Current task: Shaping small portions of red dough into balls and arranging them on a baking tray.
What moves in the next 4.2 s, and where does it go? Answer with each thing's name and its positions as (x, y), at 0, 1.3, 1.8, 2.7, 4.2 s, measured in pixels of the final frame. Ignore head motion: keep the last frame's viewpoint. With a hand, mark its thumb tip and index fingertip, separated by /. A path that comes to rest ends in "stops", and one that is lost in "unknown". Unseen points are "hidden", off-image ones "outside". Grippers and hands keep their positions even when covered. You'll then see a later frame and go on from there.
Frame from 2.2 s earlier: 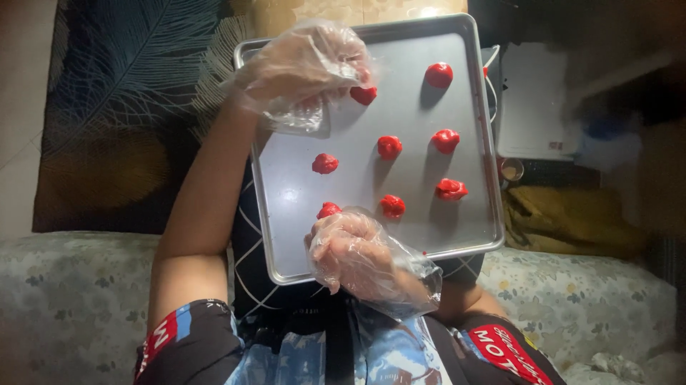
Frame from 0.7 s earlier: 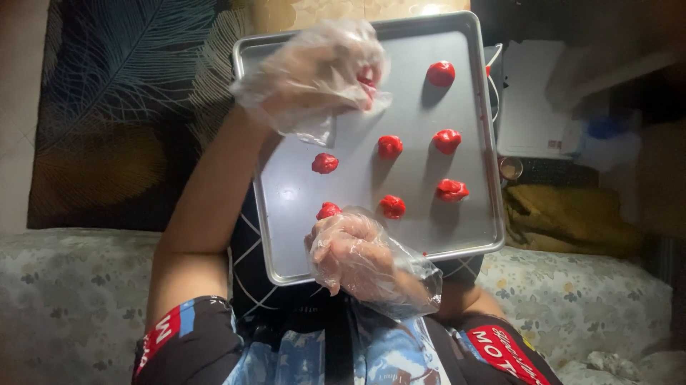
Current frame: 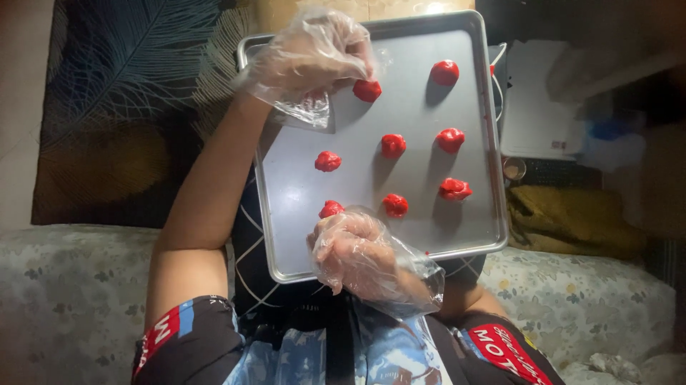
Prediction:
left hand: (368, 75)/(362, 81) (350, 86)/(372, 78) (336, 81)/(370, 61) (343, 73)/(361, 68) (353, 87)/(364, 61)

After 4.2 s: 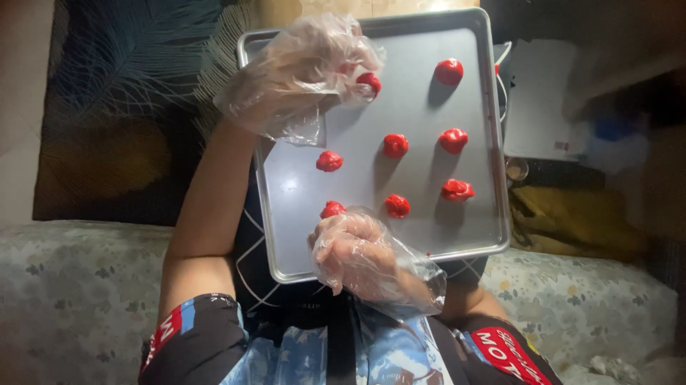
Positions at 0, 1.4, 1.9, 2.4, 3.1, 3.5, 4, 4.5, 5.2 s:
left hand: (357, 83)/(368, 56) (373, 92)/(374, 84) (336, 56)/(364, 48) (383, 80)/(374, 69) (389, 86)/(371, 84) (378, 73)/(377, 62) (347, 76)/(370, 59) (362, 77)/(380, 68) (386, 76)/(363, 66)

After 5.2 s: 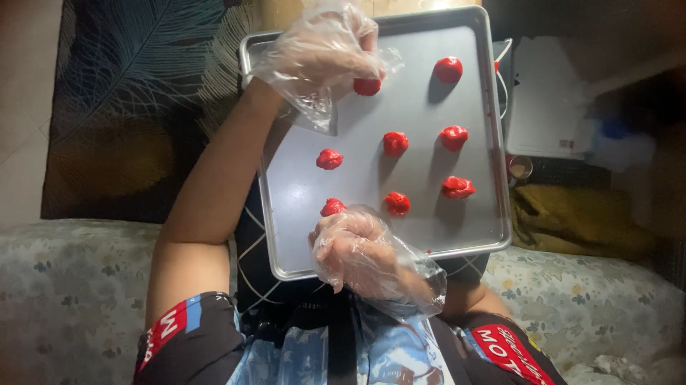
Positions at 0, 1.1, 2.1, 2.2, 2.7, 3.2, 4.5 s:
left hand: (384, 76)/(361, 66) (374, 76)/(358, 77) (366, 96)/(380, 92) (368, 97)/(373, 94) (262, 58)/(294, 24) (322, 91)/(316, 87) (313, 81)/(300, 97)
right hand: (334, 242)/(320, 259) (337, 243)/(322, 259) (334, 244)/(321, 260) (337, 243)/(321, 259) (401, 271)/(327, 248) (327, 240)/(311, 258) (327, 244)/(314, 262)

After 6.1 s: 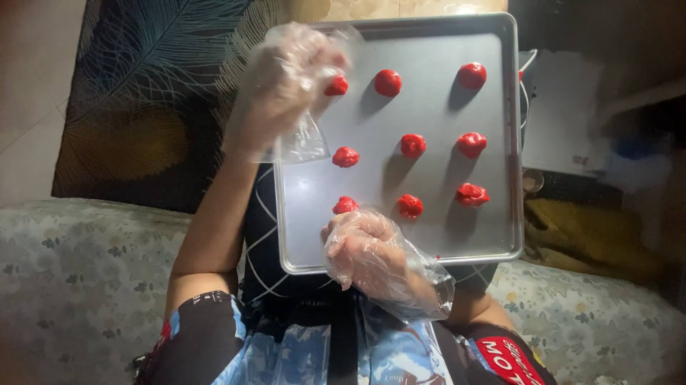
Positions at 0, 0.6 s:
left hand: (328, 56)/(333, 65) (347, 82)/(330, 76)

